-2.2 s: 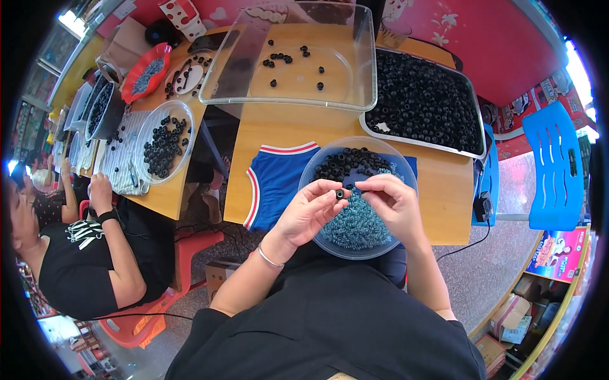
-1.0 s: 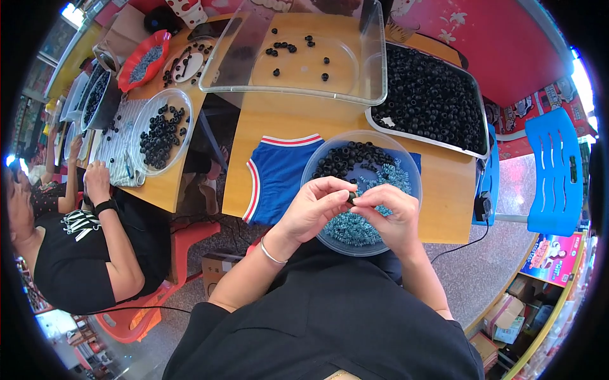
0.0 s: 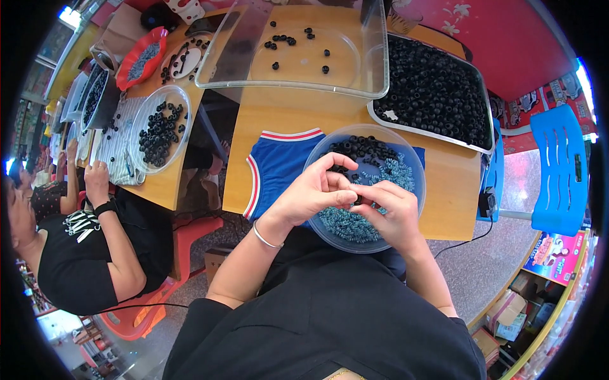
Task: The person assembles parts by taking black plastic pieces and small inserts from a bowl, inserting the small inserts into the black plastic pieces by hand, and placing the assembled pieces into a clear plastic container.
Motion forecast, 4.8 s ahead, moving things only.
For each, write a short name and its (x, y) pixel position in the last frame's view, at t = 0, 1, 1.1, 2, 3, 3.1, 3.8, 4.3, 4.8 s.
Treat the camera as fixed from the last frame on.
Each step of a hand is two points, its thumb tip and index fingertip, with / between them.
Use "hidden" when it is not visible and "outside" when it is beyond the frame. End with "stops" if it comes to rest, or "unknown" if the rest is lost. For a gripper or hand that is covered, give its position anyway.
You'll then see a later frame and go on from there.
black plastic piece: (358, 199) (295, 35) stops
black plastic piece: hidden hidden hidden (334, 175) (328, 184) (332, 181) (345, 185) (347, 186) (344, 182)
left hand: (359, 193)/(359, 167) (346, 186)/(354, 181) (345, 185)/(354, 179) (336, 177)/(342, 166) (326, 176)/(337, 174) (328, 174)/(342, 169) (340, 183)/(344, 176) (342, 183)/(348, 175) (340, 182)/(350, 169)
right hand: (359, 207)/(358, 184) (363, 174)/(362, 170) (363, 173)/(363, 169) (388, 153)/(380, 155) (364, 173)/(360, 169) (362, 173)/(360, 168) (359, 189)/(359, 179) (389, 174)/(390, 163) (401, 174)/(392, 163)

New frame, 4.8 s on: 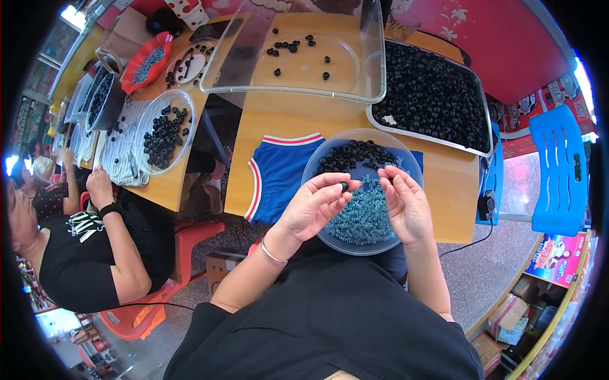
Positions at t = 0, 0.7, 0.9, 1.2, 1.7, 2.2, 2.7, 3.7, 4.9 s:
black plastic piece: (344, 186) (350, 191) (354, 193) (355, 197) (355, 198) (354, 207) (357, 212) (288, 60) (288, 60)
small black insert cap: (391, 180) (372, 197) (364, 200) (357, 200) (357, 199) hidden hidden hidden hidden
left hand: (340, 185)/(349, 173) (342, 187)/(356, 177) (345, 188)/(358, 180) (347, 192)/(358, 182) (348, 193)/(358, 184) (351, 196)/(360, 183) (355, 206)/(360, 179) (345, 186)/(350, 175) (341, 191)/(337, 182)
right hand: (399, 177)/(391, 166) (375, 198)/(371, 186) (365, 206)/(371, 195) (359, 206)/(367, 197) (358, 205)/(367, 196) (350, 216)/(357, 198) (349, 223)/(355, 205) (373, 165)/(370, 161) (368, 183)/(368, 177)

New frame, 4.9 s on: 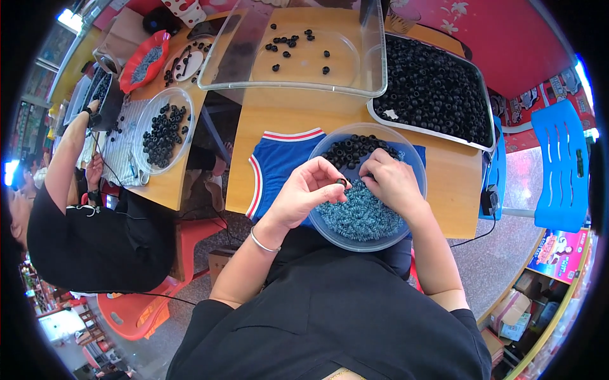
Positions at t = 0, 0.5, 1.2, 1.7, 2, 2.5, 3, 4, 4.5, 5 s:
black plastic piece: (341, 183) (354, 187) (356, 190) (357, 187) (349, 181) (350, 185) (356, 189) (361, 194) stops
small black insert cap: hidden hidden hidden hidden (385, 180) (391, 181) (382, 185) (365, 194) (364, 195) hidden
left hand: (344, 187)/(339, 177) (350, 184)/(353, 177) (353, 187)/(356, 180) (352, 183)/(355, 178) (345, 180)/(349, 172) (347, 184)/(353, 173) (350, 184)/(359, 177) (354, 186)/(361, 180) stops
right hand: (371, 178)/(371, 172) (367, 187)/(369, 179) (362, 192)/(370, 188) (382, 177)/(383, 169) (392, 177)/(389, 167) (399, 175)/(386, 175) (383, 187)/(382, 176) (369, 199)/(374, 193) (366, 201)/(373, 195) (363, 203)/(369, 197)

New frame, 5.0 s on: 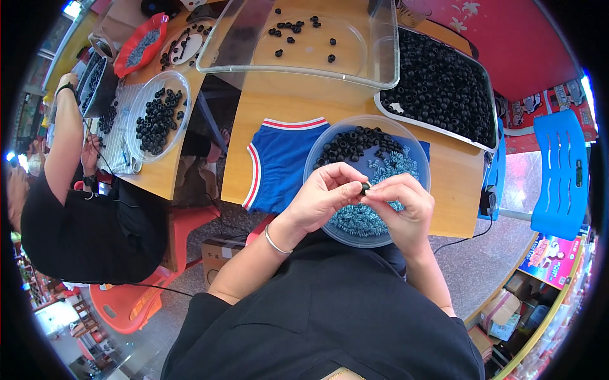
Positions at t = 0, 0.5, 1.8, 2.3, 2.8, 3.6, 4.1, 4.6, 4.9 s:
black plastic piece: (364, 188) (366, 195) (328, 16) stops
left hand: (359, 181)/(365, 176) (361, 184)/(366, 175) (362, 97)/(366, 80) (347, 175)/(356, 167) (354, 167)/(359, 158) (370, 180)/(367, 171) (367, 175)/(361, 180) (371, 177)/(361, 180) (367, 181)/(366, 170)
right hand: (367, 198)/(374, 193) (363, 203)/(370, 184) (390, 173)/(390, 158) (376, 167)/(375, 158) (374, 170)/(371, 162) (378, 174)/(377, 174) (378, 176)/(378, 171) (377, 175)/(375, 169) (377, 176)/(373, 174)

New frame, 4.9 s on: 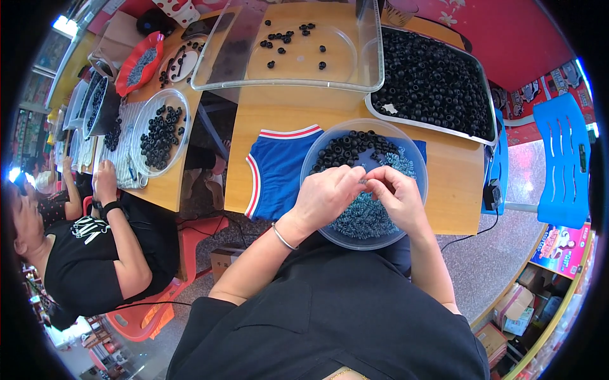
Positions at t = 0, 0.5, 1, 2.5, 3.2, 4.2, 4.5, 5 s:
small blue spring: (364, 180) (366, 183) (365, 179) (369, 177) (370, 178) (391, 162) (381, 169) (363, 180)
left hand: (364, 184)/(361, 174) (369, 187)/(360, 185) (361, 174)/(358, 196) (366, 172)/(366, 186) (364, 173)/(364, 195) (353, 175)/(356, 170) (346, 170)/(355, 168) (348, 178)/(358, 166)
right hand: (373, 179)/(369, 177) (375, 181)/(372, 178) (373, 182)/(376, 177) (376, 179)/(379, 174) (376, 181)/(380, 177) (398, 167)/(396, 159) (390, 172)/(386, 166) (374, 180)/(373, 173)

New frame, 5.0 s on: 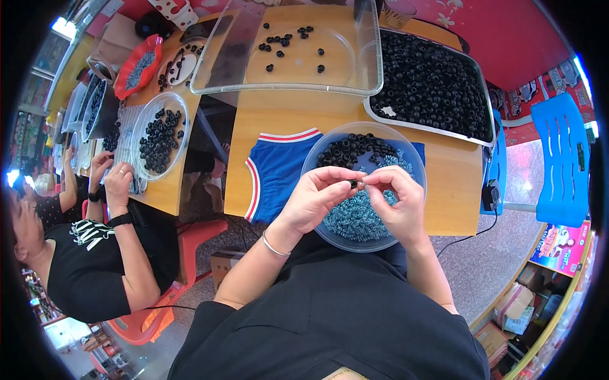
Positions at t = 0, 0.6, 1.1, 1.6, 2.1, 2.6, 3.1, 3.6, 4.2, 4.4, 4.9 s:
black plastic piece: (353, 183) (356, 186) (353, 183) (350, 181) (354, 182) (359, 185) (361, 185) (360, 190) (361, 195) (360, 176) (282, 71)
small black insert cap: hidden hidden hidden (372, 159) (367, 180) (361, 185) hidden hidden hidden hidden hidden
left hand: (347, 181)/(357, 169) (351, 183)/(353, 175) (345, 178)/(348, 169) (344, 178)/(351, 170) (345, 175)/(356, 168) (349, 177)/(357, 172) (352, 180)/(359, 172) (353, 180)/(359, 174) (357, 188)/(357, 164) (358, 165)/(353, 151) (356, 134)/(356, 126)
right hand: (373, 183)/(371, 176) (371, 182)/(369, 174) (380, 160)/(379, 154) (379, 160)/(380, 155) (373, 184)/(373, 174) (367, 189)/(370, 182) (366, 190)/(369, 185) (359, 199)/(361, 180) (357, 200)/(358, 181) (368, 192)/(370, 161) (393, 164)/(391, 156)

